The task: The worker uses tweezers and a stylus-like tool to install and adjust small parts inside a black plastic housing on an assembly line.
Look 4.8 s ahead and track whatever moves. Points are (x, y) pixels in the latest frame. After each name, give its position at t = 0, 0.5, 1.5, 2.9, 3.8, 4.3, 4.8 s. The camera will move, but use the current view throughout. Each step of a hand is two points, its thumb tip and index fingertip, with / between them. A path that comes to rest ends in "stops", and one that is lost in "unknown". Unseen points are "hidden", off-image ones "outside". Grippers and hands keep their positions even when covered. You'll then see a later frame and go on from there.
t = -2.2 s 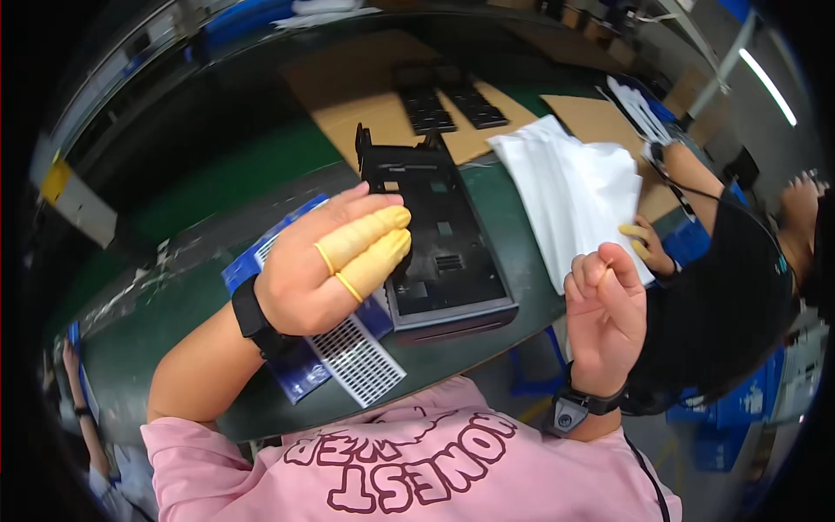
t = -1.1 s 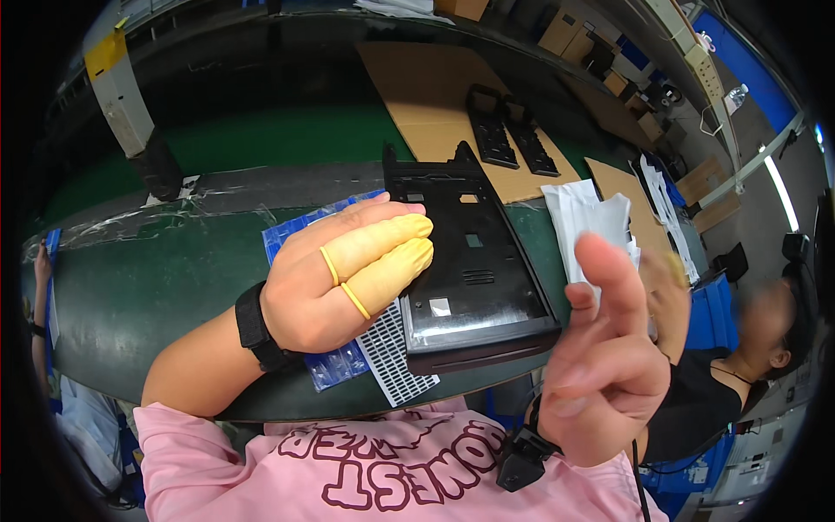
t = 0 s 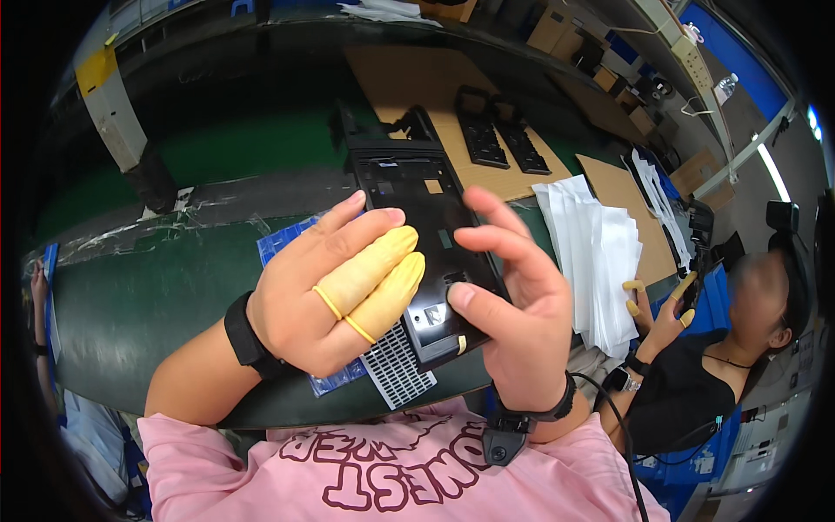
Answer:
black plastic housing: (424, 235) (655, 102) outside hidden hidden hidden hidden
metal tweezers: hidden hidden (408, 261) (458, 212) (505, 212) (447, 233) (377, 183)
black plastic housing: hidden hidden hidden hidden (410, 120) (280, 183) (235, 181)
left hand: (371, 308)/(400, 264) (434, 319)/(466, 344) (269, 279)/(273, 261) unknown
right hand: (459, 297)/(463, 244) (719, 271)/(696, 189) outside (439, 212)/(431, 198) (452, 224)/(439, 215) (419, 234)/(407, 227) (363, 192)/(360, 199)

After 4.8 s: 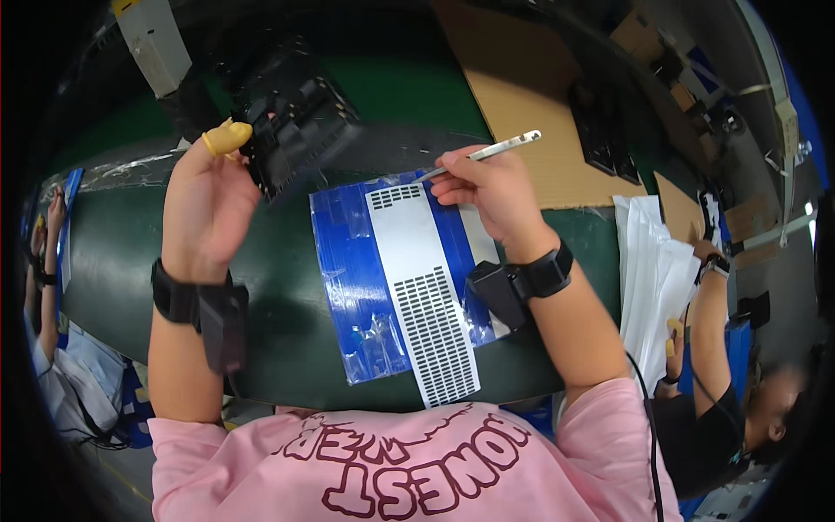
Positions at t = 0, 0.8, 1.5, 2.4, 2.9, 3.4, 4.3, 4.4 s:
metal tweezers: (480, 155) (471, 166) (462, 164) (383, 235) (380, 234) (377, 233) (444, 180) (451, 172)
black plastic housing: (294, 115) (312, 171) (324, 160) (352, 186) (351, 188) (352, 187) (316, 159) (310, 153)
left hand: (226, 132)/(243, 115) (260, 162)/(277, 136) (290, 171)/(294, 138) (299, 195)/(321, 149) (300, 197)/(318, 153) (301, 196)/(317, 151) (325, 233)/(275, 130) (313, 220)/(265, 122)
right hand: (448, 157)/(440, 163) (457, 169)/(467, 166) (464, 167)/(470, 162) (435, 242)/(444, 210) unknown

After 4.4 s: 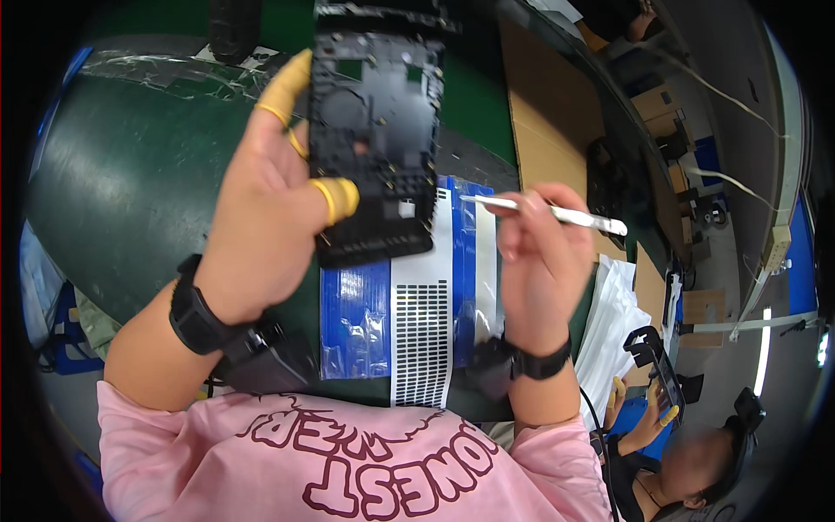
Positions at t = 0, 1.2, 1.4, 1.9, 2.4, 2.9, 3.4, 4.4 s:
metal tweezers: (545, 211) (511, 245) (508, 247) (500, 247) (500, 245) (551, 236) (582, 262) (533, 261)
black plastic housing: (376, 120) (413, 196) (417, 205) (411, 206) (412, 199) (413, 191) (474, 153) outside
black plastic housing: hidden hidden hidden (568, 178) (568, 178) (568, 178) (568, 178) (510, 145)
left hand: (356, 198)/(331, 63) (370, 162)/(387, 137) (370, 168)/(402, 145) (371, 166)/(399, 145) unknown
right hand: (525, 201)/(528, 188) (489, 239)/(500, 212) (485, 245)/(497, 219) (475, 246)/(488, 220) (476, 241)/(486, 216) (544, 229)/(545, 205) (575, 251)/(571, 247) (523, 257)/(513, 251)

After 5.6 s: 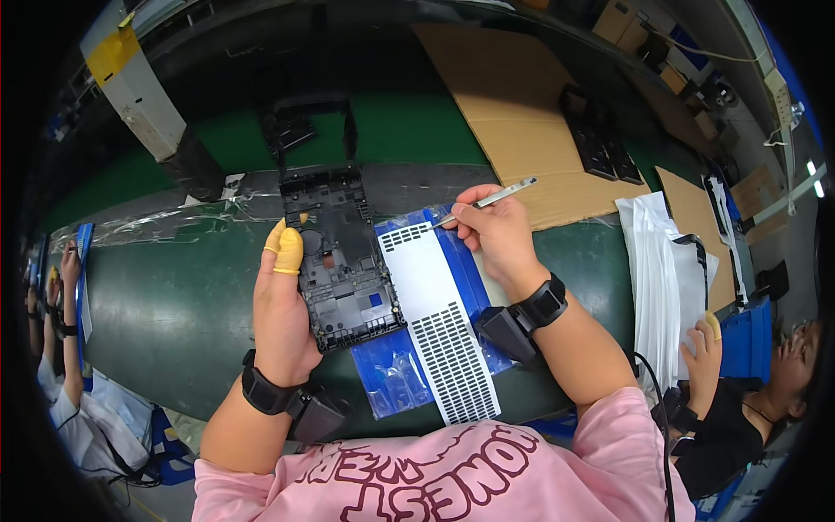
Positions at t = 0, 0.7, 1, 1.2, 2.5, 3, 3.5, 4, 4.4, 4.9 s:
metal tweezers: (483, 204) (456, 275) (454, 274) (453, 273) (473, 362) hidden hidden hidden hidden (503, 218)
black plastic housing: (337, 241) (355, 252) (352, 255) (353, 253) (339, 235) (336, 244) (326, 239) (310, 229) (288, 223) (279, 224)
left hand: (290, 236)/(309, 216) (319, 252)/(338, 218) (318, 255)/(337, 219) (319, 253)/(337, 219) (336, 293)/(314, 210) (336, 291)/(317, 203) (304, 277)/(304, 193) (287, 261)/(289, 184) (277, 250)/(274, 187) (258, 233)/(254, 186)
right hand: (457, 206)/(462, 198) (420, 289)/(423, 264) unknown

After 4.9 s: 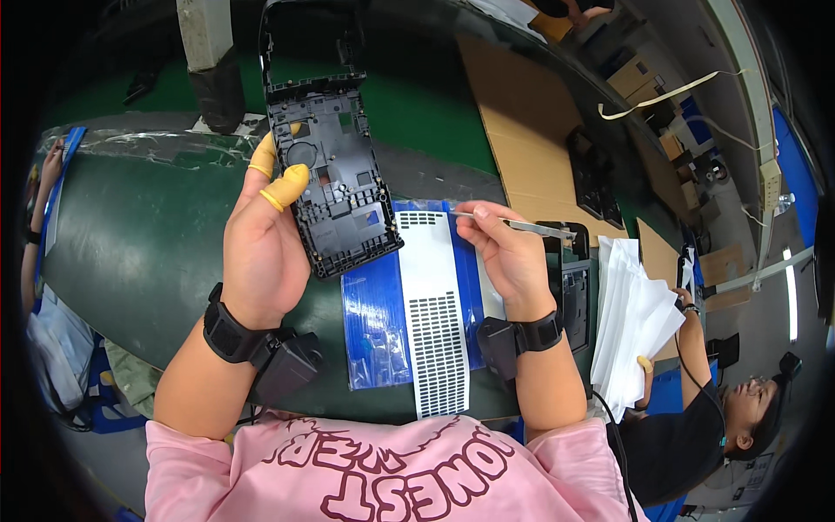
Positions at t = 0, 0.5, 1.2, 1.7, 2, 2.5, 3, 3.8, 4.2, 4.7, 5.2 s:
metal tweezers: (511, 223) (517, 243) (502, 217) (496, 212) (493, 213) (494, 212) (494, 214) (488, 259) (485, 258) stops
black plastic housing: (329, 163) (334, 168) (341, 173) (348, 186) (354, 192) (363, 201) (363, 202) (413, 234) stops
left hand: (296, 169)/(299, 123) (302, 174)/(307, 132) (308, 177)/(312, 135) (314, 179)/(328, 149) (317, 175)/(334, 153) (327, 182)/(344, 166) (329, 187)/(345, 169) (377, 229)/(398, 208) unknown
right hand: (489, 201)/(471, 204) (475, 213)/(477, 193) (469, 209)/(470, 200) (464, 212)/(475, 207) (467, 212)/(477, 206) (465, 210)/(474, 207) (468, 211)/(477, 203) (458, 263)/(471, 240) unknown

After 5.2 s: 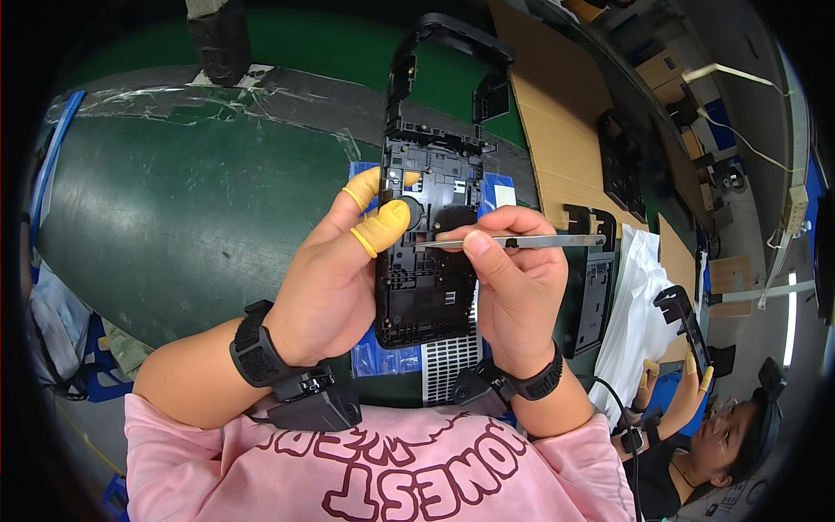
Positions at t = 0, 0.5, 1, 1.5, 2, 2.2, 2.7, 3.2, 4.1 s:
metal tweezers: (514, 241) (514, 242) (513, 243) (556, 256) (527, 262) (526, 264) (525, 267) (539, 264) (517, 265)
right hand: (477, 242)/(487, 219) (474, 242)/(484, 217) (471, 240)/(483, 217) (539, 261)/(548, 232) (486, 260)/(506, 235) (485, 263)/(505, 239) (483, 267)/(504, 243) (516, 276)/(525, 244) (486, 269)/(509, 244)

